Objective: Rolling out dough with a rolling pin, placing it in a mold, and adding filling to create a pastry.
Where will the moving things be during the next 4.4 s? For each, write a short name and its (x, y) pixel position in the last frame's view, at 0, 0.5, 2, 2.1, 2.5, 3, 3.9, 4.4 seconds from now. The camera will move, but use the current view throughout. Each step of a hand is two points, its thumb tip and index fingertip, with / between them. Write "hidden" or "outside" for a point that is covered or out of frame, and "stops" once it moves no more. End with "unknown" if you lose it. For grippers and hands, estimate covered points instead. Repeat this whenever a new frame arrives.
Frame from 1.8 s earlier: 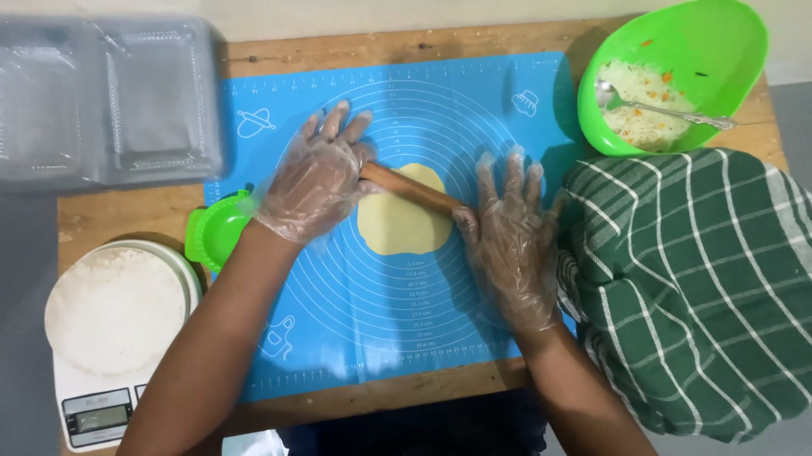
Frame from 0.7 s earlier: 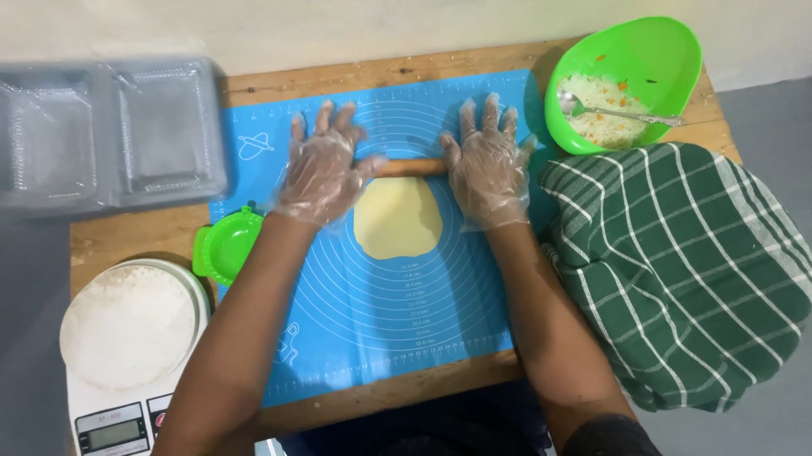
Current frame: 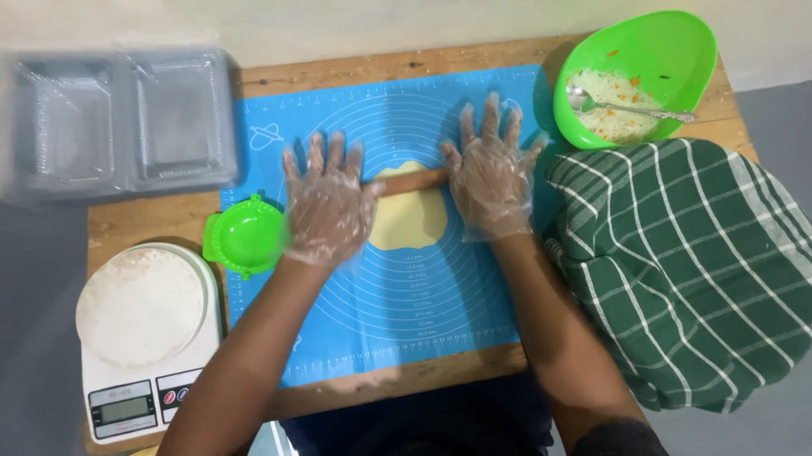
wooden rolling pin: (411, 182) (403, 183) (386, 192) (386, 193) (384, 211) (382, 231) (412, 194) (418, 219)
left hand: (380, 181)/(357, 149) (373, 199)/(361, 163) (350, 167)/(347, 126) (348, 169)/(345, 132) (348, 197)/(343, 154) (340, 236)/(344, 195) (383, 204)/(374, 171) (384, 202)/(392, 171)
right hand: (443, 141)/(466, 108) (440, 151)/(459, 110) (415, 163)/(439, 122) (414, 165)/(437, 123) (406, 215)/(426, 166) (416, 266)/(425, 213) (446, 163)/(459, 127) (438, 250)/(463, 196)

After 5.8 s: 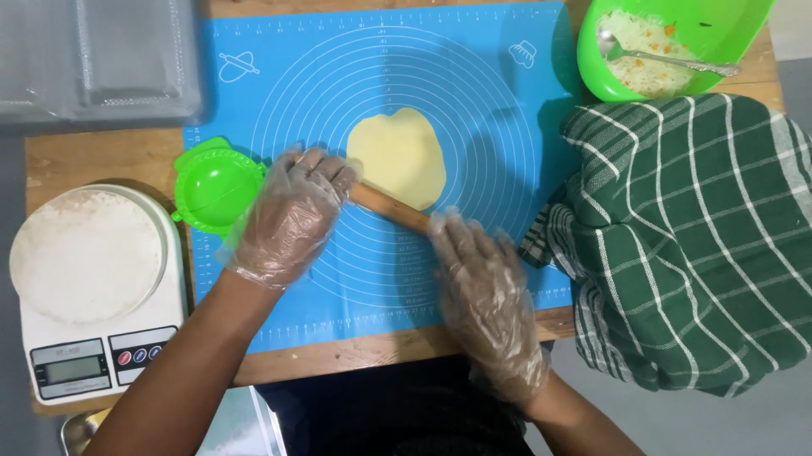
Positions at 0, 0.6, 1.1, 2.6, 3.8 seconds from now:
wooden rolling pin: (390, 208) (393, 207) (395, 192) (399, 204) (426, 139)
left hand: (336, 178)/(342, 184) (342, 207)/(340, 172) (333, 191)/(332, 166) (357, 178)/(349, 126) (391, 92)/(373, 37)
right hand: (442, 266)/(436, 221) (449, 241)/(450, 198) (458, 207)/(458, 172) (448, 213)/(447, 172) (469, 87)/(499, 45)

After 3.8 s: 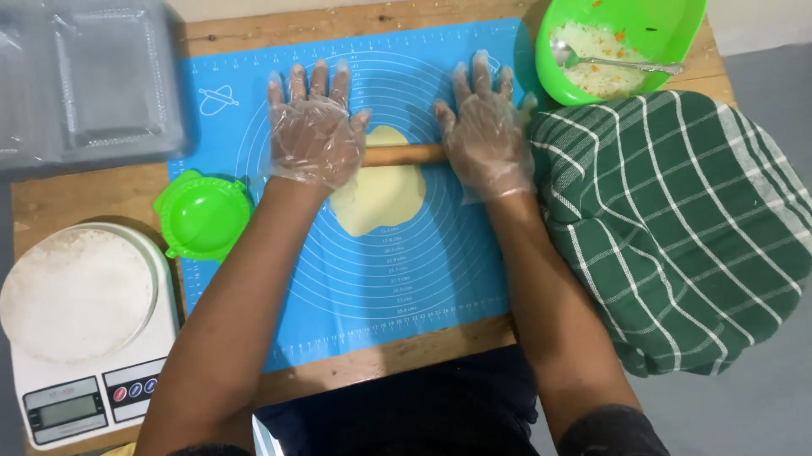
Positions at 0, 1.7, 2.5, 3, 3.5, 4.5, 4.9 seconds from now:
wooden rolling pin: (402, 155) (388, 149) (366, 131) (469, 83) (480, 86) stops
green plastic pastry mold: (204, 217) (204, 217) (204, 217) (213, 195) (275, 188) (269, 192) (268, 195)
left hand: (366, 113)/(344, 63) (346, 90)/(319, 40) (294, 51)/(274, 14) (276, 209)/(222, 164) (311, 207)/(282, 169) (296, 224)/(222, 162) (298, 223)/(227, 162)
right hand: (438, 103)/(462, 62) (425, 102)/(449, 59) (399, 139)/(379, 110) (480, 94)/(475, 64) (392, 133)/(399, 117) (397, 123)/(400, 117) (387, 141)/(384, 129)

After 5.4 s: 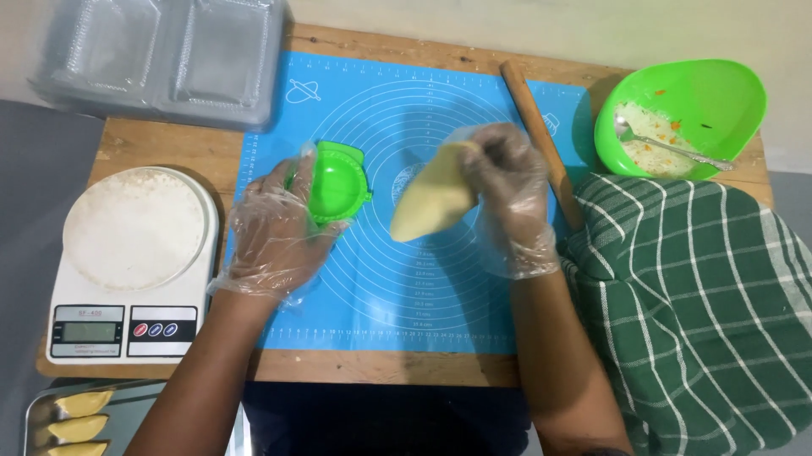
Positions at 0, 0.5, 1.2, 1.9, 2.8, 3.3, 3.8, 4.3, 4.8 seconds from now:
flat yellow dough sheet: (435, 194) (521, 148) (510, 140) (526, 117) (484, 174) (462, 166) (452, 196) (439, 193) (431, 188)
green plastic pastry mold: (331, 185) (334, 188) (334, 188) (352, 177) (457, 197) stops
left hand: (344, 222)/(311, 157) (386, 319)/(391, 256) (441, 253)/(446, 200) (379, 197)/(330, 119) (455, 135)/(452, 87) (457, 142)/(451, 139) (455, 154)/(451, 154) (434, 151)/(434, 149) (421, 152)/(422, 148)
right hand: (456, 148)/(468, 145) (558, 123)/(554, 122) (544, 104)/(550, 112) (547, 72)/(555, 81) (493, 134)/(495, 133) (483, 149)/(490, 138) (476, 163)/(479, 153) (465, 162)/(465, 156) (458, 154)/(456, 143)

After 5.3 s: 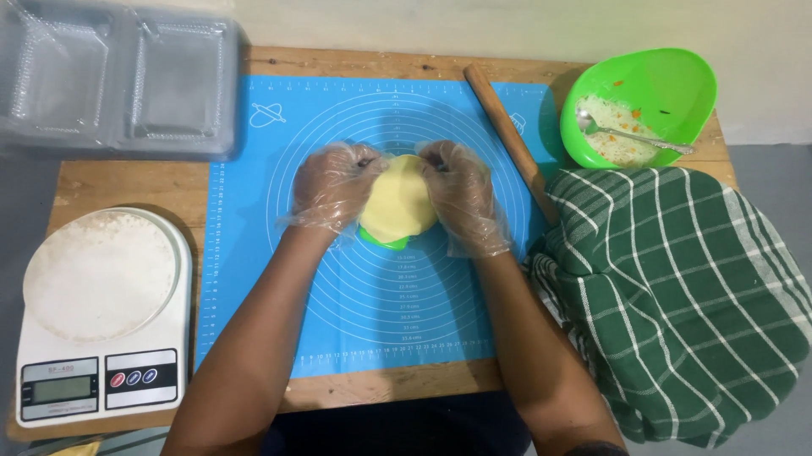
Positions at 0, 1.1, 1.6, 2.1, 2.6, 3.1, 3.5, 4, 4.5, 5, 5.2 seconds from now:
flat yellow dough sheet: (397, 200) (397, 200) (394, 179) (380, 154) (374, 142) (378, 145) (378, 142) (379, 148) (377, 150) (370, 153) (377, 150)
green plastic pastry mold: (390, 239) (397, 203) (395, 184) (369, 154) (372, 147) (376, 148) (378, 150) (377, 156) (375, 157) (367, 158) (373, 155)
left hand: (385, 162)/(385, 163) (374, 176)/(366, 184) (373, 165)/(370, 163) (367, 157)/(365, 141) (365, 158)/(372, 140) (346, 136)/(372, 127) (333, 132)/(369, 122) (332, 135)/(384, 129) (338, 135)/(376, 125) (353, 135)/(363, 128) (361, 142)/(368, 135)
right hand: (422, 162)/(420, 150) (435, 165)/(432, 163) (412, 180)/(419, 145) (419, 165)/(434, 124) (367, 206)/(369, 181) (359, 203)/(362, 180) (382, 176)/(378, 161) (356, 213)/(371, 175) (366, 213)/(372, 175) (363, 215)/(363, 182) (359, 217)/(363, 170)

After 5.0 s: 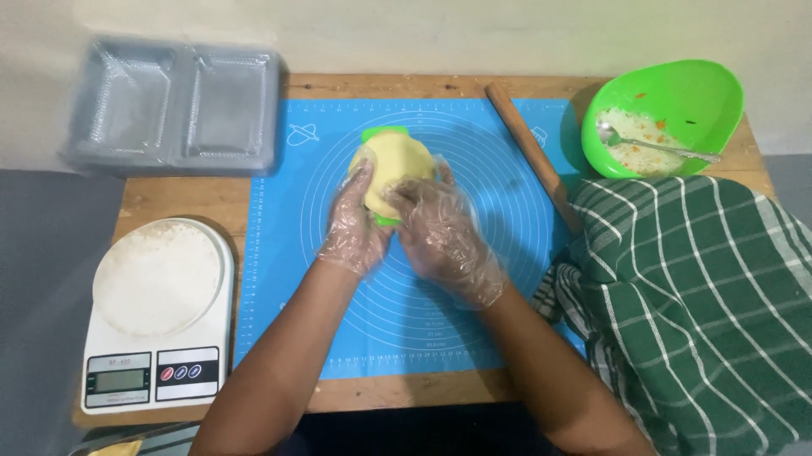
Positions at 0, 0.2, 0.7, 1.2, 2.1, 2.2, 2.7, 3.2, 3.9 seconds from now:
flat yellow dough sheet: (393, 171) (400, 168) (401, 164) (401, 165) (411, 167) (411, 167) (419, 169) (410, 174) (401, 173)
green plastic pastry mold: (391, 176) (396, 173) (396, 168) (398, 168) (410, 174) (410, 174) (416, 177) (406, 177) (397, 176)
left hand: (378, 155)/(387, 148) (385, 161)/(392, 155) (382, 165)/(389, 153) (378, 158)/(388, 146) (376, 160)/(410, 150) (374, 164)/(412, 151) (382, 156)/(430, 161) (383, 165)/(385, 151) (381, 165)/(392, 159)
right hand: (386, 229)/(387, 198) (383, 231)/(386, 187) (390, 214)/(395, 188) (404, 217)/(394, 197) (390, 232)/(396, 190) (388, 229)/(398, 193) (387, 230)/(402, 193) (389, 234)/(393, 194) (390, 224)/(395, 196)

